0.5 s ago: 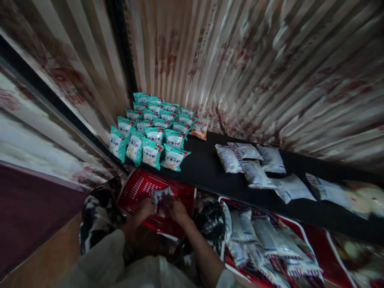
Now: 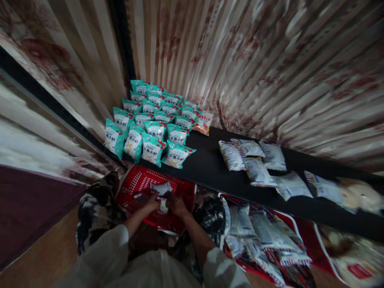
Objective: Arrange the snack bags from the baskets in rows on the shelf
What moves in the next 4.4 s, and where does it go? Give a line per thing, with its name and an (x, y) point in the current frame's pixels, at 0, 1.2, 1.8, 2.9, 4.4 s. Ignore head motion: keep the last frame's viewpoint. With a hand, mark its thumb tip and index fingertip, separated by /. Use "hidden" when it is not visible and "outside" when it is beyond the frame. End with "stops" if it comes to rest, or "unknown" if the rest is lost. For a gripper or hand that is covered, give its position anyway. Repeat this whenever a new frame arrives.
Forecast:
white snack bag with striped edges: (163, 201) (212, 241) (246, 205) (221, 127) (221, 128)
left hand: (165, 202)/(164, 195) (192, 212)/(189, 195) (215, 183)/(206, 170) (208, 149)/(204, 141) (215, 163)/(215, 159)
right hand: (169, 206)/(166, 201) (211, 198)/(206, 192) (219, 195)/(212, 181) (210, 136)/(213, 132) (229, 164)/(232, 151)

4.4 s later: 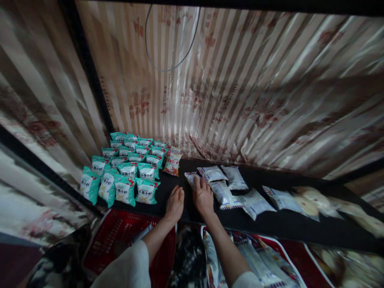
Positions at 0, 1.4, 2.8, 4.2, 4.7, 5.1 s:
white snack bag with striped edges: (195, 182) (180, 178) (171, 169) (170, 172) stops
left hand: (181, 191)/(183, 188) (174, 200)/(170, 186) (171, 192)/(168, 181) (139, 238)/(143, 230) unknown
right hand: (195, 191)/(196, 178) (180, 186)/(181, 180) (171, 176)/(173, 171) unknown

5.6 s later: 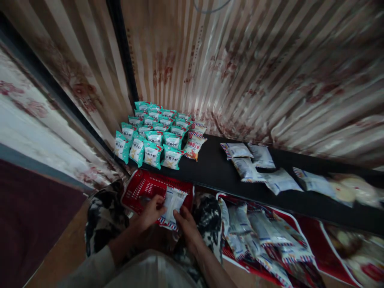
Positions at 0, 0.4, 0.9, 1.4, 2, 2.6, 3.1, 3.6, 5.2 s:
white snack bag with striped edges: (173, 208) (186, 198) (193, 196) (193, 214) (206, 190) (197, 154) (194, 153) stops
left hand: (166, 208)/(165, 202) (186, 206)/(182, 193) (195, 198)/(192, 192) unknown
right hand: (174, 209)/(174, 203) (193, 206)/(193, 196) (204, 203)/(205, 193) (205, 214)/(195, 197) (209, 198)/(208, 189) (197, 163)/(199, 159) (195, 162)/(196, 158) (196, 161)/(201, 155) unknown

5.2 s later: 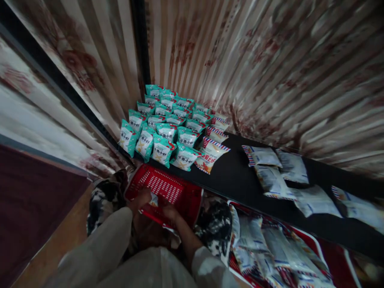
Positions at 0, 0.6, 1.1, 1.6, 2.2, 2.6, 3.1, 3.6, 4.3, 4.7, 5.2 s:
white snack bag with striped edges: hidden (157, 199) (168, 205) (198, 215) (217, 178) (215, 172) (212, 170) stops

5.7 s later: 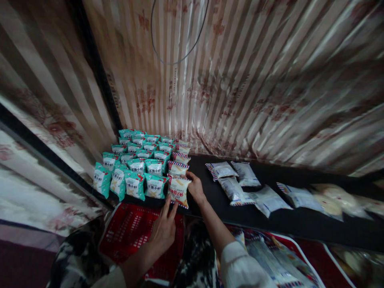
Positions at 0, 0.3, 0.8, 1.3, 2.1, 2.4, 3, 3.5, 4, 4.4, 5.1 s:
white snack bag with striped edges: (179, 191) (180, 191) (179, 191) (179, 189) (174, 189) (175, 193) (171, 196) stops
left hand: (170, 221)/(178, 202) (171, 220)/(178, 202) (170, 220)/(178, 202) (158, 220)/(165, 205) (153, 208)/(160, 194) (152, 213)/(160, 197) (137, 213)/(146, 199) (131, 202)/(140, 193) (126, 197)/(132, 188) (118, 189)/(124, 179) (117, 184)/(122, 175)
right hand: (183, 176)/(181, 174) (183, 176)/(181, 174) (191, 193)/(189, 187) (181, 198)/(187, 189) (172, 196)/(177, 187) (178, 201)/(187, 189) (163, 193)/(159, 185) (141, 172)/(139, 169) (125, 159)/(124, 159) (126, 152)/(126, 153) (135, 144)/(137, 143)

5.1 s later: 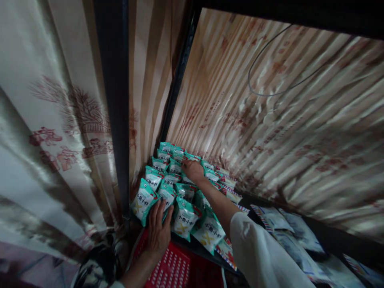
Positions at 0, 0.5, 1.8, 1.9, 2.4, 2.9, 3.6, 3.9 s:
left hand: (164, 217)/(172, 207) (165, 216)/(172, 205) (173, 223)/(178, 211) (174, 225)/(178, 212) (180, 240)/(176, 221) (168, 232)/(168, 217) (184, 239)/(192, 235) (183, 238)/(191, 233)
right hand: (183, 167)/(182, 164) (182, 162)/(181, 163) (205, 164)/(201, 163) (205, 170)/(201, 168) (185, 215)/(184, 202) (185, 214)/(186, 200) (189, 201)/(187, 193) (188, 193)/(187, 187)

